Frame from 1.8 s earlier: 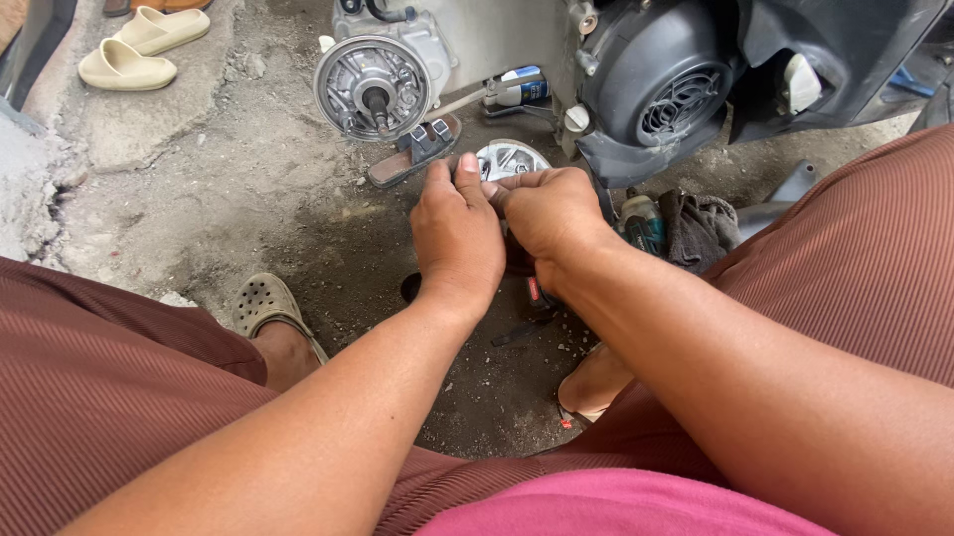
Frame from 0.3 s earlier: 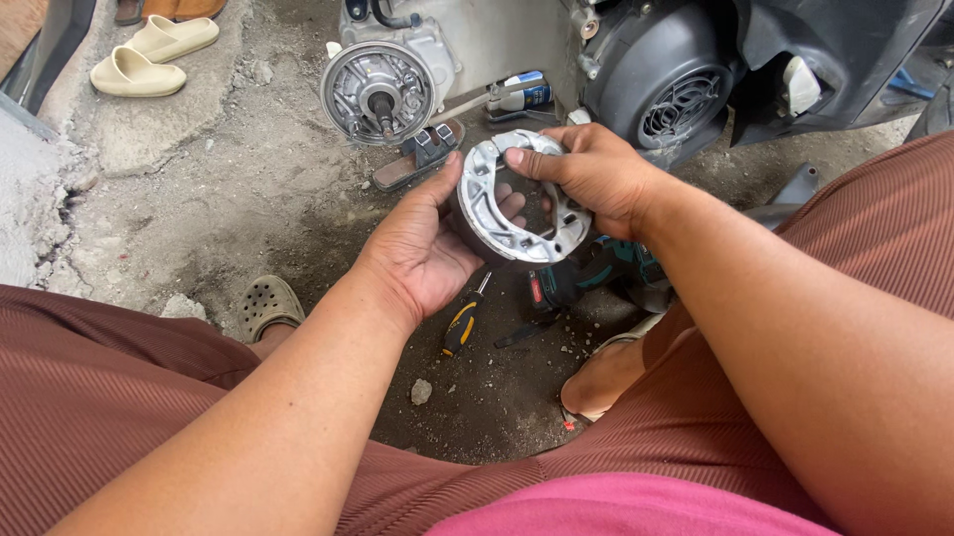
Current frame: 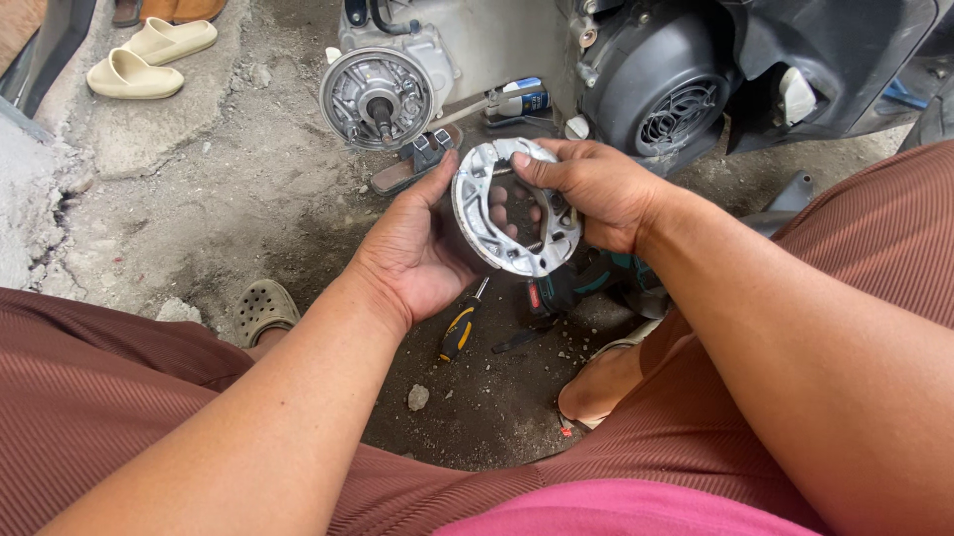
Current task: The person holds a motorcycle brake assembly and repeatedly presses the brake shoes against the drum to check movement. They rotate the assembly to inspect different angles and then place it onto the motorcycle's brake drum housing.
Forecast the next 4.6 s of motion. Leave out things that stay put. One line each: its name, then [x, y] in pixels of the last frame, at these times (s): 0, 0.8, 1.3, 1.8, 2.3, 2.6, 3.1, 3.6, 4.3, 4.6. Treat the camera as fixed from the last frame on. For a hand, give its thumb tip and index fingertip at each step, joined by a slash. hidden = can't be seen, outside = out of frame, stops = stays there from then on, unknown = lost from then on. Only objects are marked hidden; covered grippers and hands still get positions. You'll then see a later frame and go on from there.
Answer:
silver brake shoe assembly: [514, 208] [500, 210] [502, 204] [504, 200] [504, 198] [505, 199] [499, 197] [498, 195] [436, 165] [460, 174]
left hand: [447, 153]/[483, 172] [473, 155]/[482, 166] [475, 158]/[486, 164] [470, 155]/[473, 162] [468, 147]/[466, 167] [478, 159]/[476, 164] [474, 161]/[471, 168] [475, 155]/[474, 163] [448, 152]/[469, 177] [495, 178]/[527, 180]
right hand: [521, 159]/[501, 162] [490, 171]/[484, 158] [503, 152]/[489, 152] [508, 147]/[490, 154] [511, 134]/[489, 150] [533, 121]/[503, 146] [497, 159]/[493, 158] [503, 153]/[503, 156] [505, 120]/[493, 119] [490, 143]/[465, 166]

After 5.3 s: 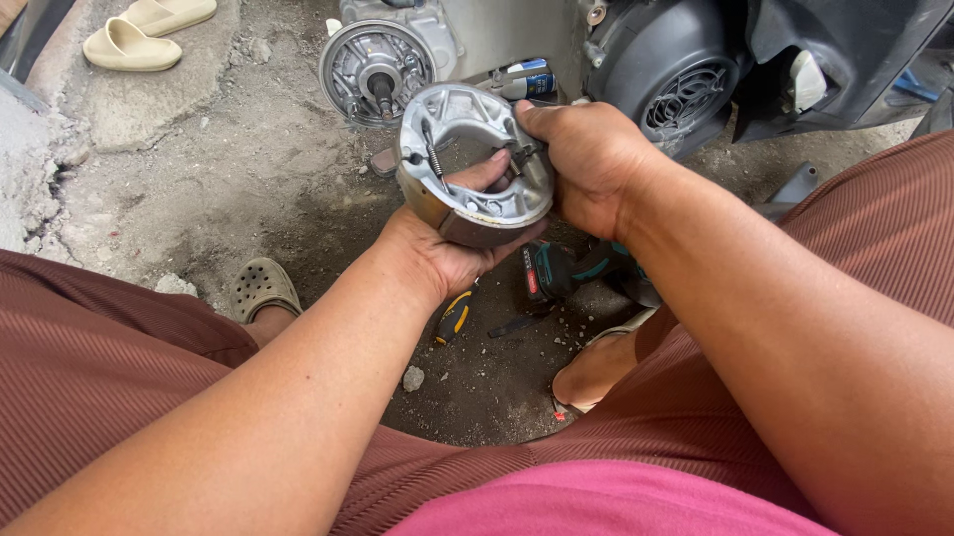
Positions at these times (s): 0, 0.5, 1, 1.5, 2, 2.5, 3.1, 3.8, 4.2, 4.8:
silver brake shoe assembly: [474, 162] [449, 157] [448, 151] [445, 150] [501, 94] [510, 106] [519, 128] [499, 144] [490, 150] [488, 151]
left hand: [503, 156]/[513, 152] [480, 145]/[499, 136] [481, 139]/[496, 128] [465, 148]/[477, 135] [470, 131]/[464, 66] [486, 144]/[459, 48] [494, 165]/[455, 70] [453, 73]/[480, 102] [436, 76]/[454, 108] [432, 78]/[454, 110]
right hand: [521, 99]/[488, 118] [505, 110]/[464, 93] [499, 103]/[466, 82] [479, 110]/[481, 76] [578, 50]/[540, 63] [550, 58]/[534, 73] [539, 50]/[524, 75] [529, 71]/[508, 102] [502, 90]/[466, 96] [501, 82]/[469, 95]

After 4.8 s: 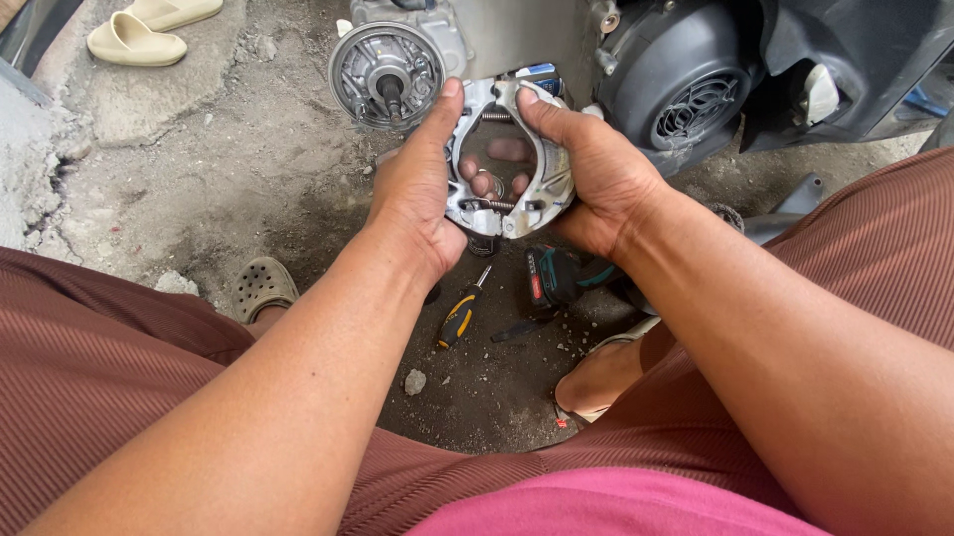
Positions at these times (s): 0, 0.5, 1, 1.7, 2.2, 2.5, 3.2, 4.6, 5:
silver brake shoe assembly: [504, 158] [495, 166] [495, 173] [493, 169] [495, 180] [497, 185] [499, 187] [504, 181] [512, 175]
left hand: [451, 84]/[471, 116] [446, 88]/[462, 121] [443, 98]/[463, 127] [452, 97]/[479, 120] [486, 131]/[487, 141] [489, 137]/[489, 148] [491, 138]/[497, 152] [489, 132]/[494, 151] [482, 125]/[491, 141]
right hand: [521, 91]/[488, 102] [495, 197]/[480, 166] [543, 112]/[510, 131] [523, 95]/[503, 126] [502, 144]/[504, 150] [499, 150]/[501, 157] [499, 163]/[512, 159] [502, 150]/[511, 139] [517, 132]/[514, 136]

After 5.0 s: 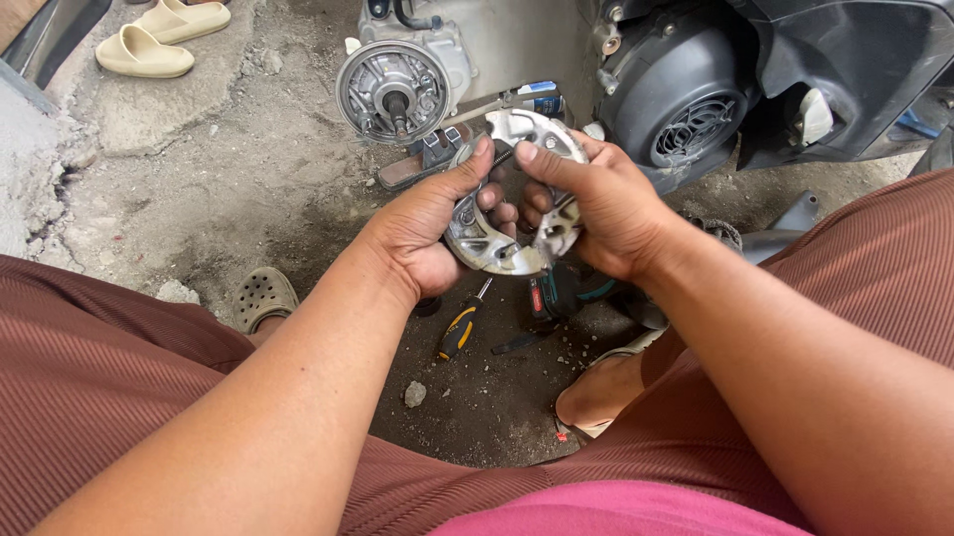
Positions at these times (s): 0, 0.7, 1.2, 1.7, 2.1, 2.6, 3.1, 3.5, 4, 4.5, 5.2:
silver brake shoe assembly: [514, 191] [528, 188] [514, 174] [512, 168] [526, 159] [508, 146] [502, 160] [512, 166] [511, 162] [512, 162] [516, 170]
left hand: [485, 142]/[494, 157] [475, 151]/[502, 167] [491, 142]/[492, 150] [502, 133]/[504, 133] [503, 131]/[514, 120] [517, 126]/[492, 122] [484, 124]/[489, 130] [483, 131]/[487, 136] [494, 125]/[497, 136] [485, 118]/[488, 137] [490, 132]/[497, 141]
right hand: [519, 150]/[516, 153] [551, 109]/[539, 167] [538, 107]/[524, 126] [550, 88]/[533, 117] [559, 83]/[524, 146] [551, 100]/[515, 132] [550, 92]/[514, 128] [548, 77]/[526, 128] [521, 110]/[544, 103] [529, 112]/[514, 119] [521, 124]/[521, 121]

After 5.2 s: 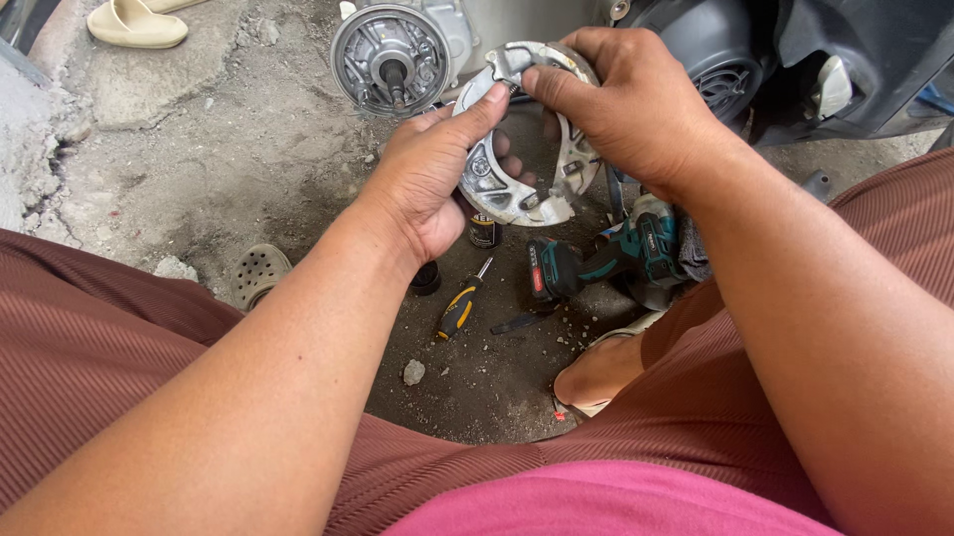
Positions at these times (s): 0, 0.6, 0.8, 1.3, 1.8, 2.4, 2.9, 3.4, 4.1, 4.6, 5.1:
silver brake shoe assembly: [525, 134] [519, 147] [524, 151] [522, 121] [520, 123] [521, 135] [513, 148] [518, 150] [462, 91] [476, 96] [472, 82]
small metal return spring: hidden hidden hidden hidden hidden hidden hidden hidden [586, 158] [565, 147] [544, 135]
left hand: [498, 91]/[506, 104] [495, 84]/[500, 110] [496, 77]/[505, 100] [458, 23]/[497, 80] [446, 30]/[509, 73] [488, 62]/[508, 87] [475, 66]/[494, 105] [487, 76]/[500, 97] [386, 30]/[412, 54] [399, 32]/[434, 58] [395, 8]/[420, 28]
right hand: [531, 83]/[531, 82] [524, 107]/[528, 98] [539, 62]/[508, 94] [570, 21]/[531, 82] [537, 58]/[520, 87] [535, 90]/[539, 63] [515, 122]/[514, 95] [524, 96]/[512, 89] [562, 117]/[552, 97] [534, 151]/[514, 107] [567, 118]/[563, 112]

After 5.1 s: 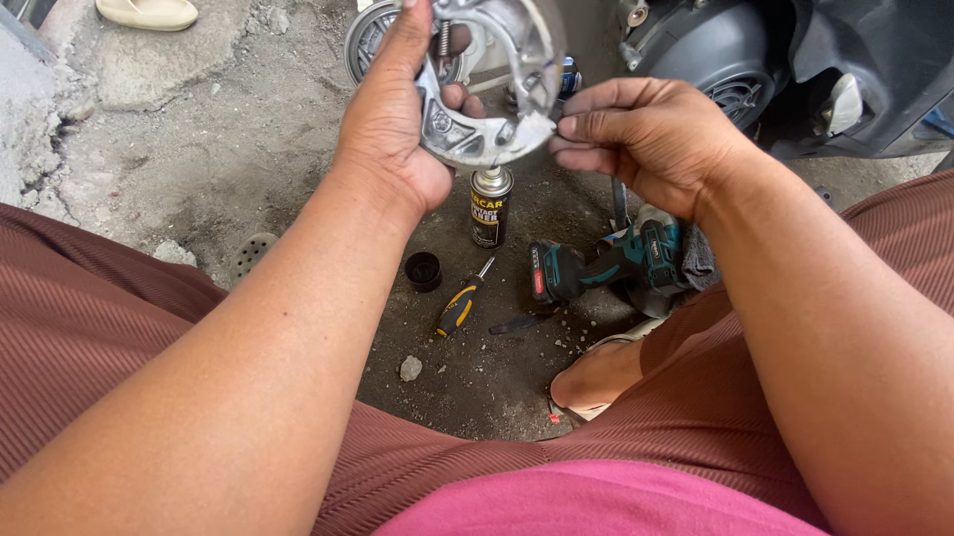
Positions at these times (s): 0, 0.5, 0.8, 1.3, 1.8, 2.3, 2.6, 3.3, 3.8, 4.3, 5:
silver brake shoe assembly: [486, 77] [474, 103] [483, 113] [486, 120] [483, 131] [495, 134] [500, 137] [504, 121] [516, 102] [499, 113] [493, 117]
small metal return spring: [553, 134] [514, 150] [516, 150] [514, 163] [516, 163] [518, 169] [518, 172] [529, 170] [534, 180] [511, 167] [514, 163]
left hand: outside/[438, 21] [435, 26]/[430, 35] [436, 42]/[457, 75] [447, 46]/[458, 69] [448, 63]/[458, 83] [451, 67]/[463, 93] [453, 68]/[464, 96] [463, 67]/[474, 82] [464, 82]/[478, 102] [389, 57]/[442, 82] [371, 20]/[441, 60]
right hand: [577, 118]/[573, 112] [533, 125]/[527, 118] [532, 121]/[524, 118] [546, 152]/[513, 153] [533, 162]/[518, 139] [549, 100]/[512, 116] [561, 92]/[523, 122] [553, 119]/[536, 94] [577, 88]/[550, 62] [573, 100]/[539, 111] [554, 103]/[509, 109]

